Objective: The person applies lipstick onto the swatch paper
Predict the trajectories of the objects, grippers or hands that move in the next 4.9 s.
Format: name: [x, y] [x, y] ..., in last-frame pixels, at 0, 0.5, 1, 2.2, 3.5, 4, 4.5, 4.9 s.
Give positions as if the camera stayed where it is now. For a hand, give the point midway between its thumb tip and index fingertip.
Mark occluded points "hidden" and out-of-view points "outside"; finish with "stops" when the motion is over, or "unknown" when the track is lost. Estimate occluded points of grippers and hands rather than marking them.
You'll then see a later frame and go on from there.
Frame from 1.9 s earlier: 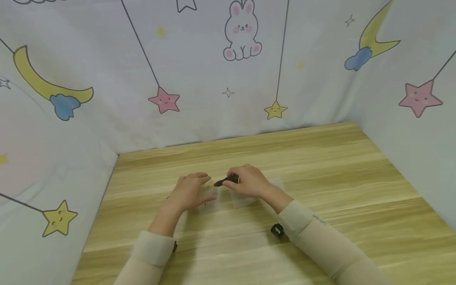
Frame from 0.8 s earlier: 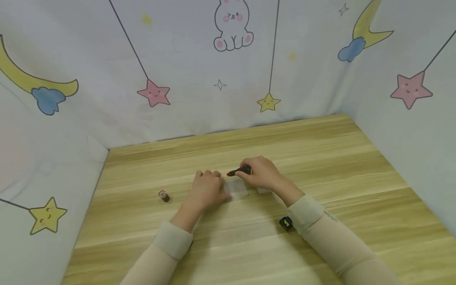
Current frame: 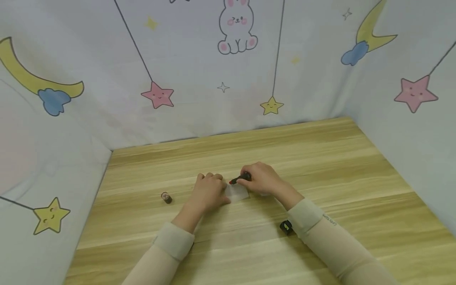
black lipstick tube with red tip: [242, 178] [240, 179] [241, 180] [242, 185] [252, 174] [264, 171] [275, 168] [281, 170]
left hand: [225, 194] [225, 193] [225, 193] [225, 194] [233, 183] [248, 185] [253, 183] [259, 186]
right hand: [236, 179] [234, 180] [235, 181] [236, 187] [246, 176] [257, 172] [268, 170] [274, 172]

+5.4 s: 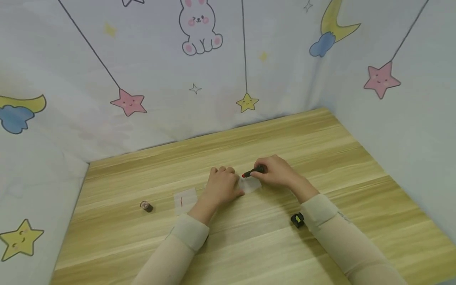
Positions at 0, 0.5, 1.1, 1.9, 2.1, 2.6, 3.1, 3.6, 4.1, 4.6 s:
black lipstick tube with red tip: [255, 171] [253, 171] [252, 172] [255, 178] [255, 179] [255, 177] [254, 168] [248, 164] [239, 160] [231, 159]
left hand: [237, 186] [237, 186] [237, 186] [238, 185] [237, 186] [237, 186] [235, 184] [225, 177] [215, 173] [211, 171]
right hand: [249, 173] [246, 173] [246, 174] [249, 180] [249, 182] [249, 179] [248, 171] [241, 165] [232, 161] [224, 161]

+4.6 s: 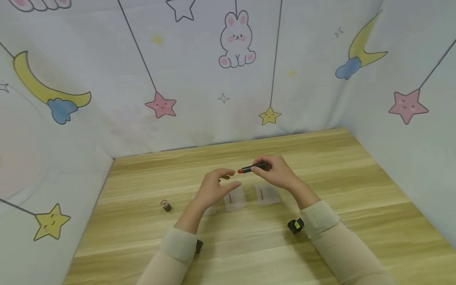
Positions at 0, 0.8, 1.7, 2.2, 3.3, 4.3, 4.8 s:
black lipstick tube with red tip: [254, 167] [240, 165] [232, 164] [228, 164] stops
left hand: [234, 176] [231, 170] [228, 165] [224, 163] [222, 163] stops
right hand: [248, 168] [237, 164] [230, 164] [226, 165] [223, 166] stops

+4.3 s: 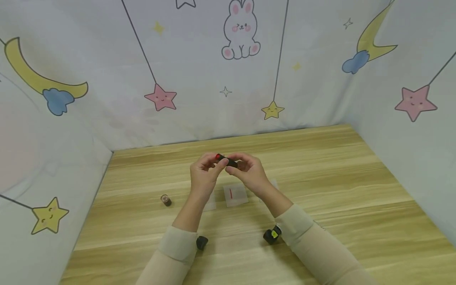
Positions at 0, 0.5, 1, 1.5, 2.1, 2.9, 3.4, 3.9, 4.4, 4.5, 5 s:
lipstick cap with clear pink top: [166, 200] [166, 200] [166, 200] [166, 200] [166, 200] [165, 198] [164, 198] [172, 190] [184, 176] [187, 173] [193, 166]
left hand: [222, 159] [221, 160] [216, 159] [196, 164] [176, 180] [167, 194] [167, 198] [173, 188] [185, 176] [186, 173] [191, 165]

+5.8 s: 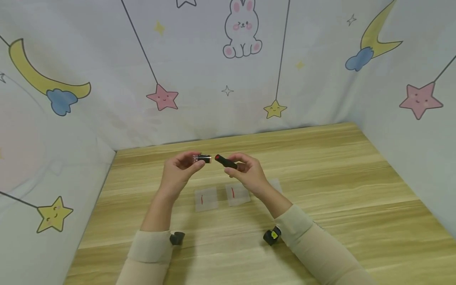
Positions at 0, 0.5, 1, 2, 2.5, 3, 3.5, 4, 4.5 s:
black lipstick tube with red tip: [227, 162] [226, 163] [226, 165] [228, 167] [229, 168] [227, 170] [235, 169] [253, 168] [275, 169]
lipstick cap with clear pink top: [203, 159] [207, 159] [209, 158] [215, 162] [218, 163] [222, 164] [231, 164] [251, 164] [274, 164]
left hand: [199, 158] [204, 158] [207, 158] [216, 163] [218, 163] [223, 165] [232, 166] [253, 166] [275, 167]
right hand: [222, 165] [221, 166] [220, 168] [220, 169] [222, 169] [220, 172] [227, 172] [245, 172] [266, 172]

